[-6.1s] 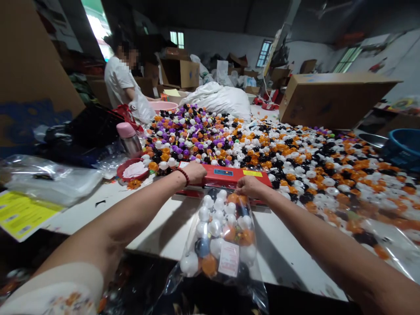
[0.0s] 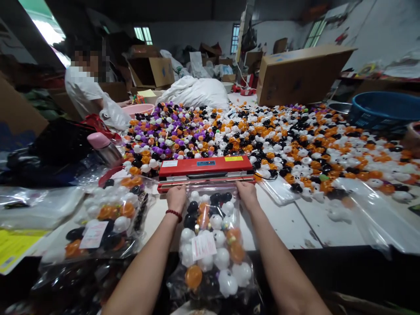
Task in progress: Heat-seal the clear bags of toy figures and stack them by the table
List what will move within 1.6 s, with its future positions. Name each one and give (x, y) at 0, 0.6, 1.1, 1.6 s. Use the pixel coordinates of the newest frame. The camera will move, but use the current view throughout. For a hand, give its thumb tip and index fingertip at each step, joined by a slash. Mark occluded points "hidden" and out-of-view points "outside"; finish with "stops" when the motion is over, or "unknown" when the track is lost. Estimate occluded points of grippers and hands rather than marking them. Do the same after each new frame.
clear bag of toy figures: (211, 241) (211, 234) (209, 220) (211, 220)
left hand: (185, 184)/(186, 194) (188, 188)/(186, 192) (178, 182)/(176, 180) (184, 177)/(182, 175)
right hand: (236, 182)/(236, 188) (234, 183)/(238, 189) (224, 170)/(226, 172) (219, 180)/(221, 180)

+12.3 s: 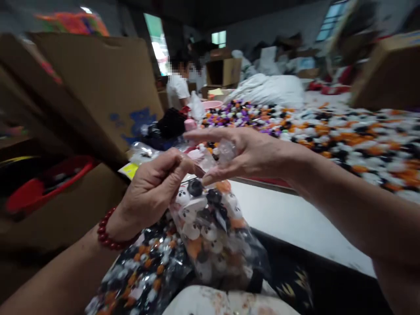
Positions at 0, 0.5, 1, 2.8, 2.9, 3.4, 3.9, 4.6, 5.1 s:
clear bag of toy figures: (213, 223) (268, 223) (273, 224) (275, 211) (274, 210) (275, 207) (275, 210) (273, 202) hidden
left hand: (188, 164)/(195, 175) (252, 180)/(237, 182) (246, 163)/(245, 165) (249, 168)/(248, 170) (248, 168)/(248, 171) (246, 175)/(244, 169) (249, 165)/(249, 164) (252, 166)/(253, 163) (293, 114)/(284, 117)
right hand: (204, 183)/(187, 148) (295, 188)/(317, 187) (320, 170)/(324, 167) (301, 178)/(301, 184) (302, 178)/(304, 183) (282, 168)/(286, 169) (282, 172)/(284, 172) (283, 172)/(286, 173) unknown

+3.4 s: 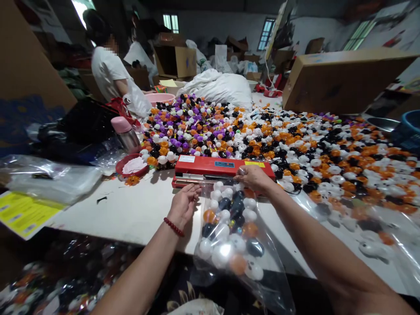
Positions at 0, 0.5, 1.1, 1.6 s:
left hand: (198, 194)/(196, 184) (203, 178)/(202, 178) (206, 179)/(205, 177) (240, 121)/(230, 126)

